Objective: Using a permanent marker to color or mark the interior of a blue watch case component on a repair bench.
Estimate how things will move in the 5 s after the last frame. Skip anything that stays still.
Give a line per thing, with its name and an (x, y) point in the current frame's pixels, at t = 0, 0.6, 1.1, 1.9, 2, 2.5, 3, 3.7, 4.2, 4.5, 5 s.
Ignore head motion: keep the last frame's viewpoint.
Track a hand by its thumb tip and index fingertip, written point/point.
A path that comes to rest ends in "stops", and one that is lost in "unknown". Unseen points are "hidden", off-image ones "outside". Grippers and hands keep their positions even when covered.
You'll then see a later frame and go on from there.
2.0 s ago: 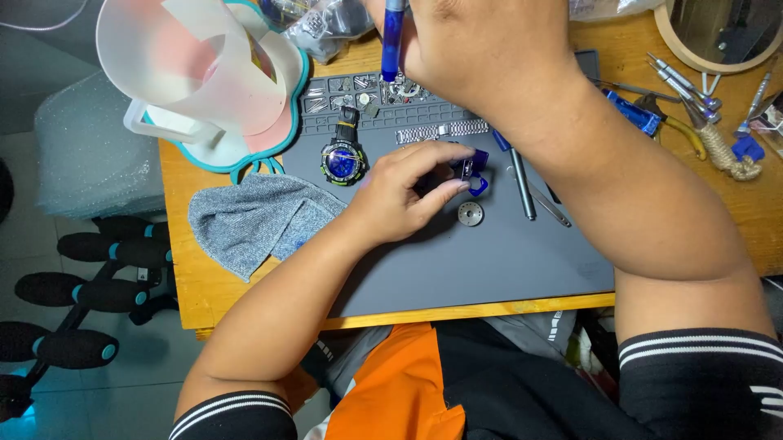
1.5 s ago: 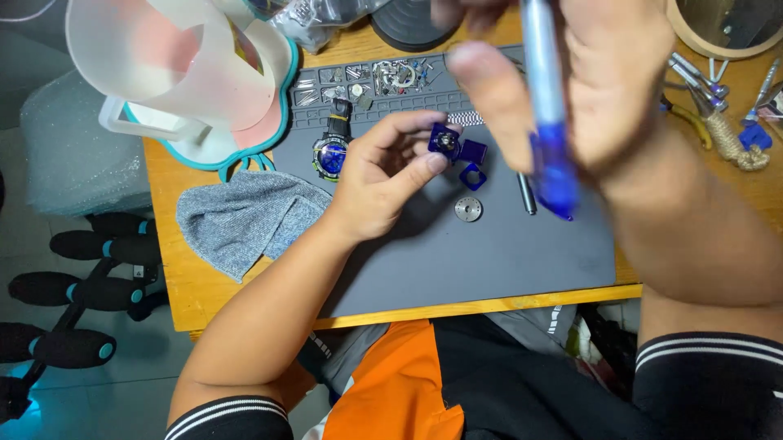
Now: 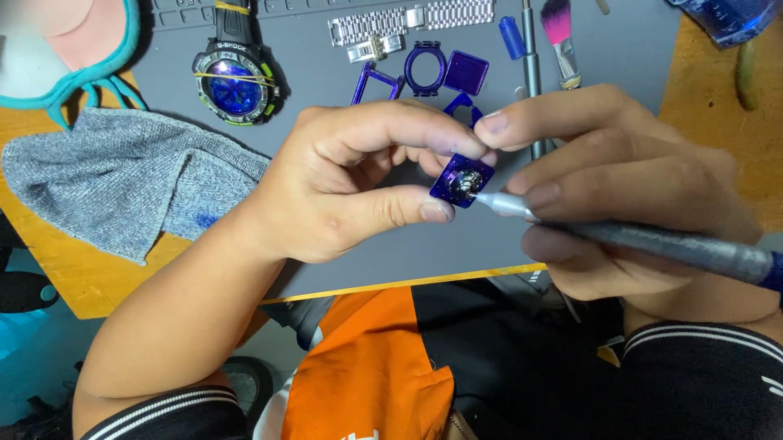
right hand: (532, 243)/(542, 202) (522, 251)/(533, 207) (524, 247)/(539, 203) (538, 246)/(549, 202) (536, 249)/(545, 205) (540, 243)/(549, 206) (540, 254)/(550, 206) (539, 245)/(553, 203) (543, 248)/(554, 208) (542, 262)/(550, 215) (548, 261)/(556, 215)

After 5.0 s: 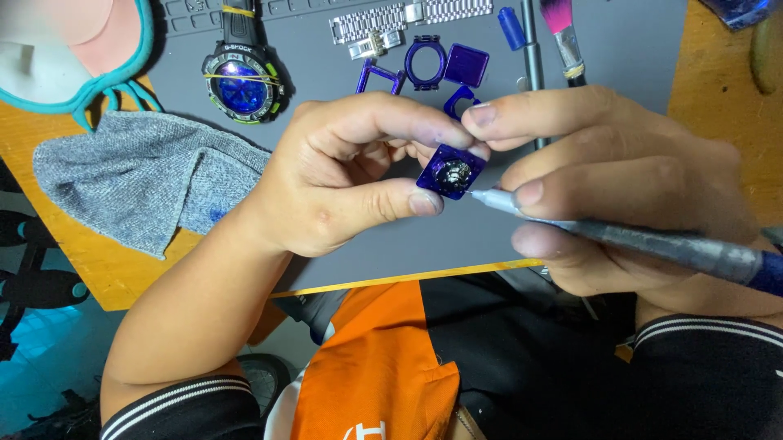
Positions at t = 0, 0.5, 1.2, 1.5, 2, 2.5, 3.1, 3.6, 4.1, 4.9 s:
silver and blue marker pen: (636, 240) (633, 242) (637, 247) (637, 245) (638, 243) (643, 249) (636, 247) (637, 246) (634, 250) (736, 289)
left hand: (434, 205)/(455, 134) (432, 205)/(453, 138) (430, 206)/(452, 137) (430, 206)/(453, 140) (432, 206)/(455, 139) (435, 209)/(457, 140) (434, 208)/(454, 138) (434, 208)/(453, 140) (436, 211)/(457, 144) (435, 218)/(460, 152)
right hand: (531, 249)/(538, 203) (525, 254)/(534, 210) (519, 246)/(530, 208) (524, 247)/(530, 204) (527, 248)/(532, 206) (523, 253)/(532, 209) (521, 253)/(522, 210) (522, 251)/(528, 204) (517, 255)/(524, 209) (528, 267)/(529, 209)

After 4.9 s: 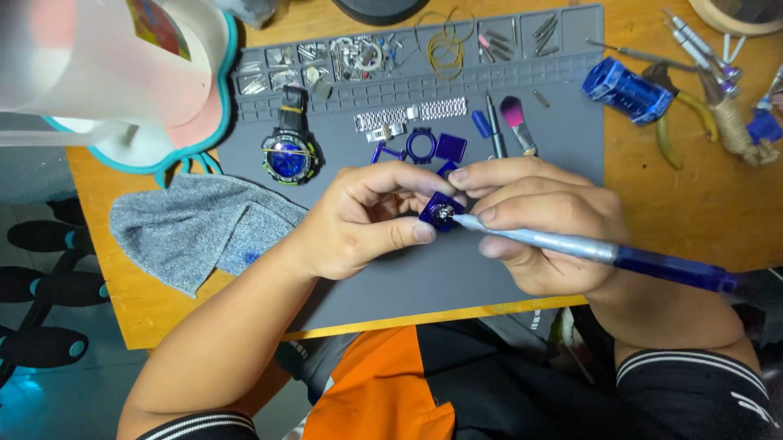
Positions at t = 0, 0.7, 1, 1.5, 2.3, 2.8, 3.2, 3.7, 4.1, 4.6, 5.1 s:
silver and blue marker pen: (596, 251) (590, 258) (595, 265) (593, 264) (585, 265) (508, 283) (509, 285) (516, 274) (522, 259) (520, 253) (521, 252)
square blue watch case with metal center: (442, 213) (439, 220) (441, 221) (440, 221) (438, 216) (452, 244) (457, 249) (460, 253) (466, 236) (468, 232) (471, 230)
left hand: (431, 235)/(445, 191) (429, 239)/(446, 198) (429, 241)/(446, 198) (430, 241)/(447, 200) (424, 235)/(445, 191) (430, 258)/(458, 208) (428, 275)/(458, 224) (438, 345)/(441, 321) unknown
right hand: (485, 248)/(486, 217) (482, 257)/(482, 225) (487, 264)/(485, 230) (485, 262)/(485, 228) (505, 237)/(505, 219) (441, 277)/(466, 254) (445, 265)/(473, 262) (443, 266)/(479, 245) (450, 254)/(485, 229) (451, 249)/(483, 224) (453, 246)/(486, 222)

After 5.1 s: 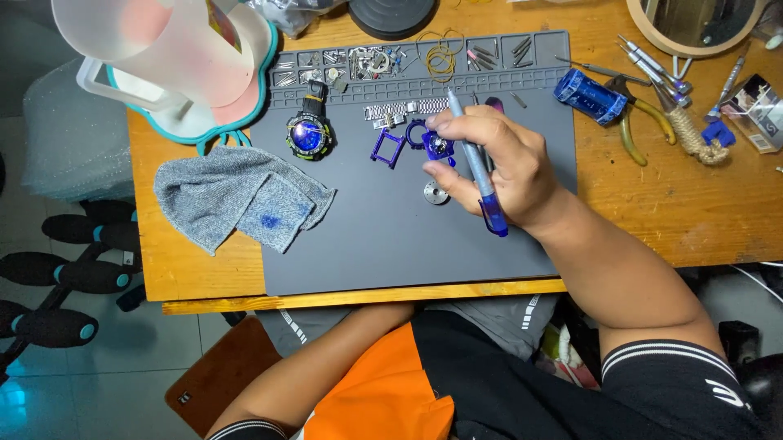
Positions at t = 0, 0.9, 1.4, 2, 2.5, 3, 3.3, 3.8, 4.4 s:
silver and blue marker pen: (476, 163) (468, 162) (467, 161) (500, 136) (469, 147) (464, 158) (480, 148) (519, 154) (509, 164)
square blue watch case with metal center: (438, 144) (430, 144) (428, 145) (452, 122) (428, 141) (423, 152) (422, 150) (416, 143) (413, 150)
right hand: (426, 165)/(446, 130) (418, 166)/(438, 129) (416, 167)/(436, 129) (445, 149)/(480, 102) (420, 165)/(446, 120) (418, 176)/(440, 135) (437, 162)/(460, 123) (465, 151)/(461, 131) (454, 163)/(447, 147)

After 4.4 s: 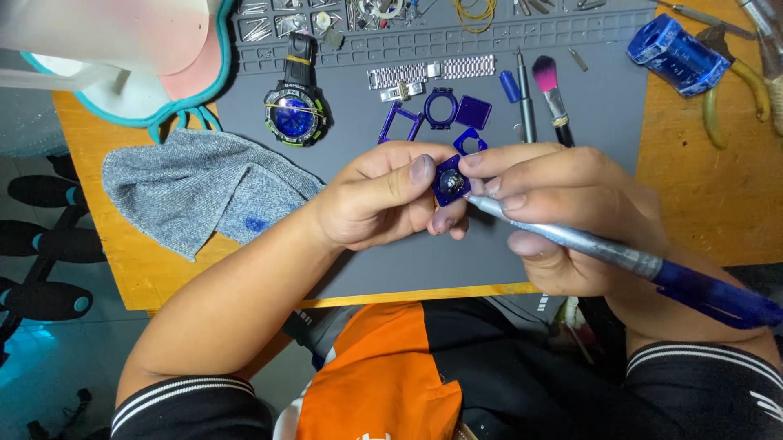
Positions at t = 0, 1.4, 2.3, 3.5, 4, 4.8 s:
silver and blue marker pen: (626, 258) (591, 266) (591, 266) (590, 255) (624, 254) (535, 202)
left hand: (428, 167)/(473, 186) (429, 182)/(475, 191) (428, 182)/(475, 185) (425, 183)/(473, 180) (433, 178)/(481, 165) (425, 151)/(469, 158)
right hand: (528, 236)/(515, 204) (503, 241)/(490, 218) (506, 239)/(496, 212) (508, 233)/(500, 210) (538, 232)/(527, 195) (442, 207)/(488, 172)

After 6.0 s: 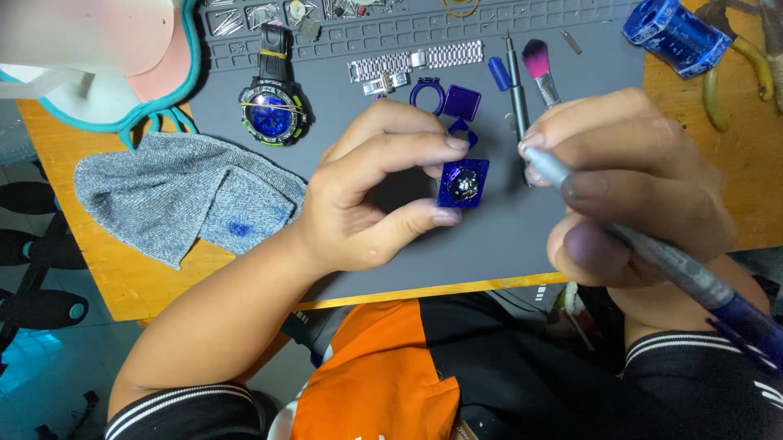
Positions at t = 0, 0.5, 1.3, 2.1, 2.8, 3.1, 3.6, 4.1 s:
silver and blue marker pen: (655, 251) (629, 261) (623, 265) (619, 261) (616, 259) stops
right hand: (580, 223)/(564, 180) (531, 247)/(523, 214) (525, 243)/(518, 211) (526, 239)/(516, 207) stops

